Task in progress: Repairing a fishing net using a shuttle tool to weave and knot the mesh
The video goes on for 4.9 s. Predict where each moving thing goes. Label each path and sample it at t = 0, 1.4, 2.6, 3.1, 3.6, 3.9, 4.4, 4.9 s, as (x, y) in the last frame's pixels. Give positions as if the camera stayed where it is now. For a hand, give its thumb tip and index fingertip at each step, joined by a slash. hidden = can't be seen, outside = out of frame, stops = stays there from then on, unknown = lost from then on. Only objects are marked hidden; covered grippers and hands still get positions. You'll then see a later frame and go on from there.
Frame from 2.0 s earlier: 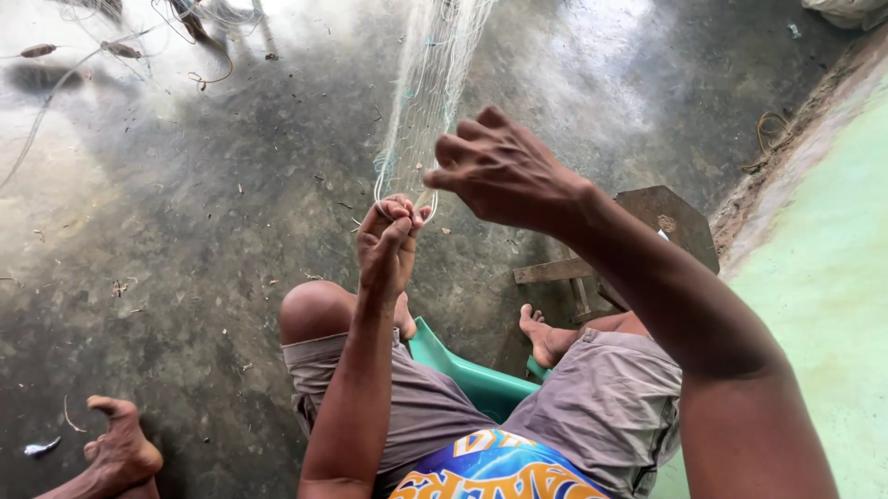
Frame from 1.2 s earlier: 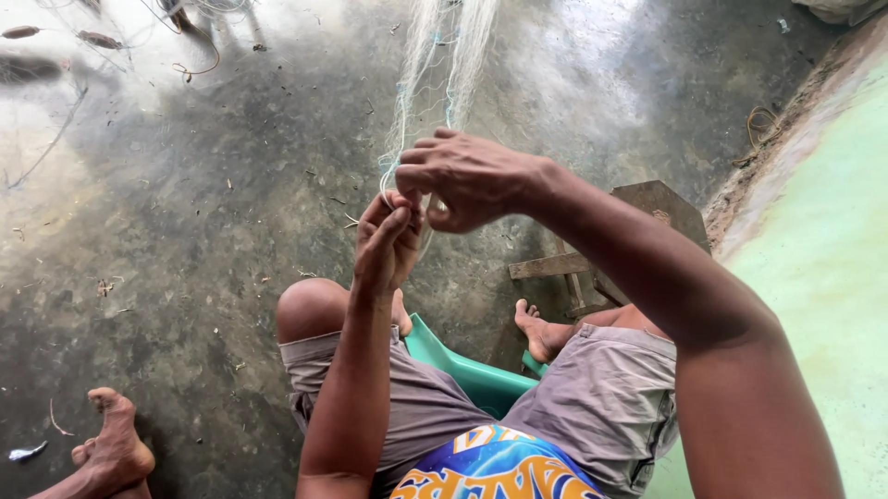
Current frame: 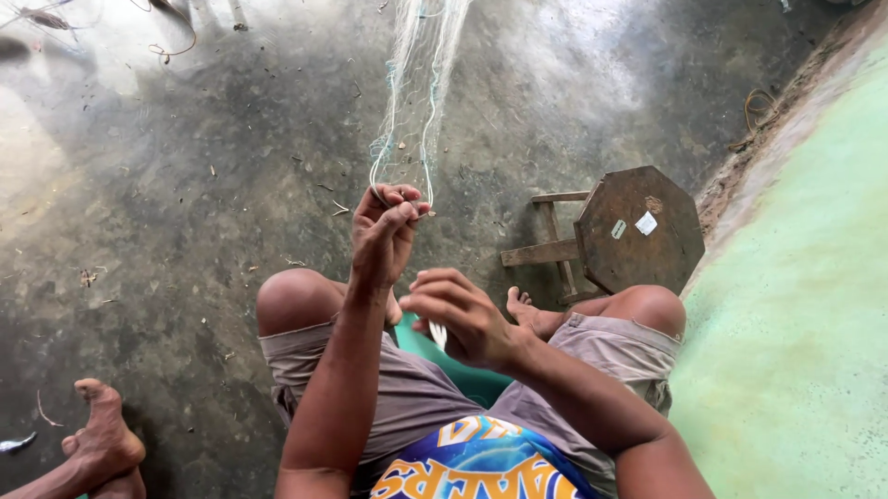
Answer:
white fishing net: (416, 97) (429, 83) (438, 80) (445, 78) (451, 96) (453, 100) (458, 115) (455, 118)
white netting shuttle: (438, 333) (442, 213) (443, 194) (423, 214) (473, 314) (460, 327) (476, 366) (497, 366)
left hand: (407, 205)/(396, 200) (423, 201)/(407, 200) (430, 205)/(415, 202) (434, 213)/(423, 208) (442, 212)/(429, 204) (440, 217)/(428, 207) (446, 242)/(435, 227) (434, 244)/(426, 232)
right hand: (409, 324)/(399, 301) (450, 220)/(457, 200) (454, 193)/(453, 188) (421, 219)/(421, 199) (457, 308)/(450, 291) (448, 322)/(441, 308) (461, 363)/(450, 354) (482, 367)/(466, 360)

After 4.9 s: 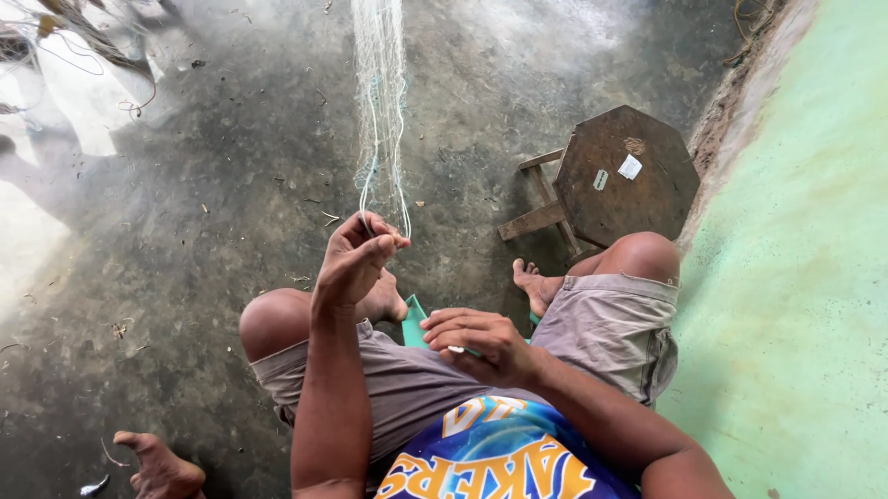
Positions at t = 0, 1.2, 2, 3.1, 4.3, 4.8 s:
white fishing net: (382, 111) (360, 105) (357, 107) (347, 123) (342, 117) (356, 98)
white netting shuttle: (459, 349) (467, 283) (490, 231) (473, 286) (481, 259) (293, 383)
left hand: (391, 240)/(383, 229) (374, 217)/(362, 210) (370, 225)/(354, 223) (354, 219)/(336, 205) (351, 214)/(336, 204) (361, 221)/(350, 213)
right hand: (442, 353)/(429, 349) (470, 284)/(453, 283) (504, 218)/(483, 220) (464, 279)/(460, 260) (484, 266)/(473, 272) (308, 380)/(294, 373)

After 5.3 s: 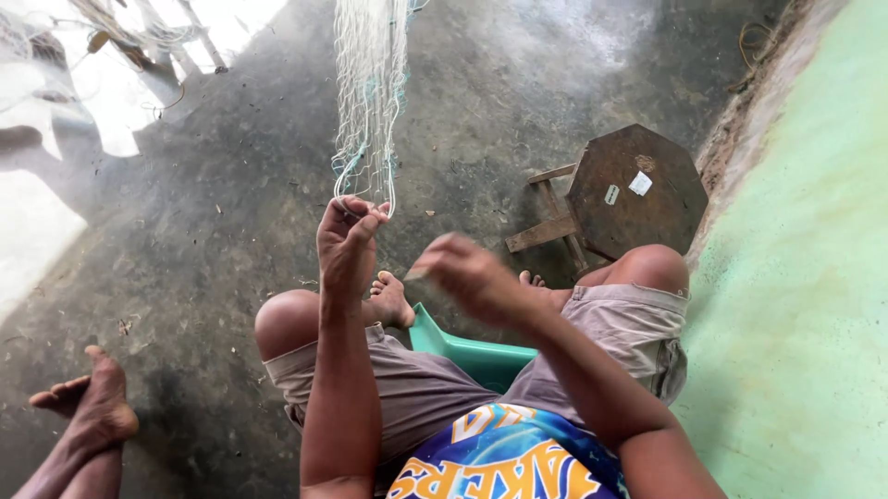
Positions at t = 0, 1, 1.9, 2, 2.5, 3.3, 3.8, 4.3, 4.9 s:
white netting shuttle: (420, 270) (388, 214) (471, 228) (497, 233) (414, 210) (394, 211) (363, 219) (535, 164) (452, 209)
left hand: (376, 218)/(359, 208) (367, 216)/(359, 206) (370, 209)/(360, 200) (370, 208)/(361, 199) (372, 208)/(363, 199) (378, 211)/(370, 200) (385, 214)/(379, 206) (379, 206)/(371, 201) (384, 210)/(370, 202)
right hand: (435, 272)/(418, 276) (391, 216)/(385, 205) (469, 240)/(452, 216) (507, 242)/(485, 222) (424, 217)/(417, 201) (394, 217)/(390, 204) (371, 223)/(373, 205) (541, 170)/(521, 170) (456, 228)/(455, 224)

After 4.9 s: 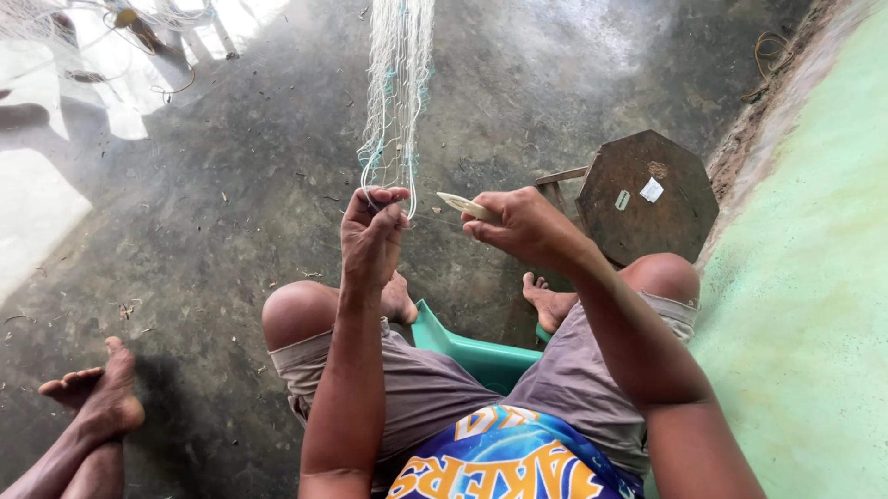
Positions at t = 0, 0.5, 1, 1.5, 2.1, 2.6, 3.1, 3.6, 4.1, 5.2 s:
white fishing net: (397, 97) (397, 107) (401, 114) (402, 119) (403, 116) (407, 110) (414, 99) (477, 66) (495, 55) (495, 64)
white netting shuttle: (469, 208) (474, 199) (482, 174) (529, 125) (562, 125) (597, 146) (593, 212) (517, 269) (489, 219) (514, 244)
small razor blade: (622, 200) (622, 200) (622, 200) (622, 200) (622, 200) (622, 200) (622, 200) (622, 200) (622, 200) (533, 215)
left hand: (399, 206)/(385, 197) (403, 217)/(391, 205) (413, 222)/(397, 211) (412, 225)/(399, 218) (417, 220)/(401, 218) (421, 215)/(406, 211) (422, 210)/(404, 207) (486, 202)/(457, 203) (489, 203)/(462, 202) (509, 202)/(496, 201)
right hand: (472, 227)/(471, 224) (480, 218)/(480, 215) (486, 172)/(486, 186) (530, 129)/(523, 125) (560, 122)/(559, 133) (577, 144)/(571, 154) (583, 224)/(570, 217) (513, 259)/(511, 250) (598, 204)/(636, 197) (539, 222)/(544, 205)

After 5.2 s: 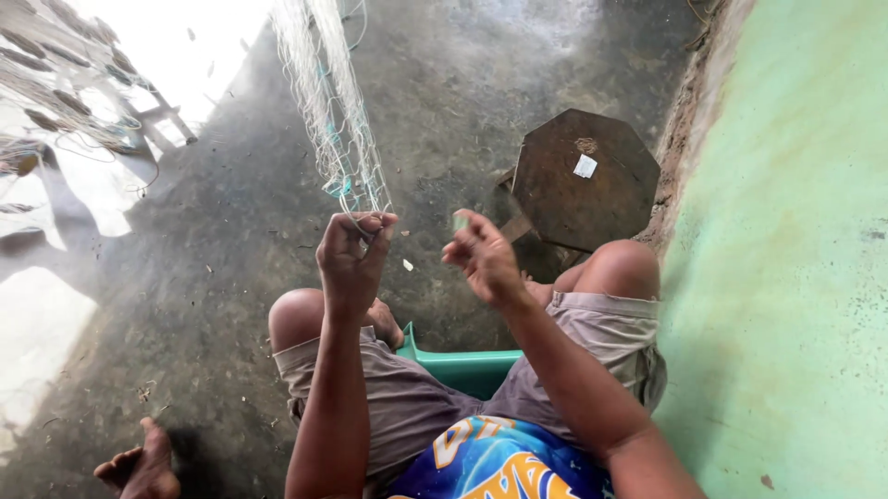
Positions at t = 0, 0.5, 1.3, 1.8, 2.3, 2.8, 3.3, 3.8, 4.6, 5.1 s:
white fishing net: (333, 111) (366, 110) (359, 126) (361, 129) (364, 132) (358, 138) (360, 130) (345, 115) (344, 108) (362, 107)
white netting shuttle: (407, 265) hidden hidden hidden hidden hidden hidden (532, 205) (615, 140) (616, 167)
small razor blade: (459, 225) (420, 212) (417, 227) (414, 227) (414, 226) (415, 225) (412, 250) (660, 140) (582, 164) (567, 183)
left hand: (392, 227)/(376, 230) (402, 238)/(388, 240) (407, 242)/(394, 243) (407, 243)/(394, 243) (408, 242)/(395, 243) (408, 242)/(395, 244) (395, 247)/(382, 249) (357, 251)/(343, 249) (352, 255)/(342, 251) (395, 276)/(390, 264)
right hand: (458, 231)/(462, 214) (421, 210)/(420, 201) (421, 231)/(418, 215) (421, 230)/(418, 222) (422, 228)/(416, 224) (422, 227)/(416, 226) (421, 251)/(417, 252) (666, 148)/(644, 147) (584, 160)/(585, 156) (460, 161)/(437, 196)

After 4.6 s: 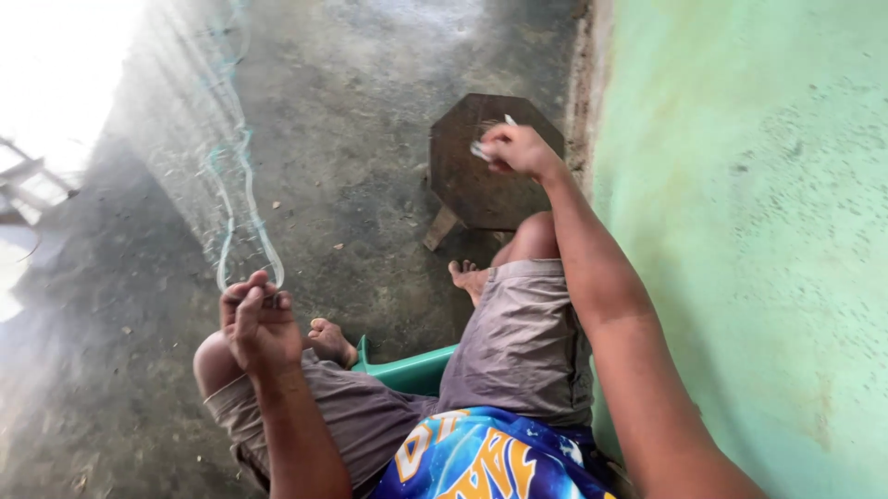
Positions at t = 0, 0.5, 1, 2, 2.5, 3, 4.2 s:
white fishing net: (208, 139) (219, 137) (259, 107) (264, 134) (272, 140) (250, 146) (255, 136)
white netting shuttle: (509, 122) (519, 146) stops
small razor blade: (480, 151) (470, 173) stops
left hand: (257, 291)/(244, 290) (301, 306)/(293, 294) (178, 327)/(169, 331) (180, 313)/(179, 317) (180, 292)/(178, 286) (163, 290)/(167, 293) (260, 302)/(260, 277)
right hand: (482, 147)/(483, 143) (353, 172)/(338, 211) (456, 47)/(447, 52) (471, 165)/(462, 170) (466, 161)/(456, 167) (459, 157)/(449, 164) (417, 160)/(398, 156)

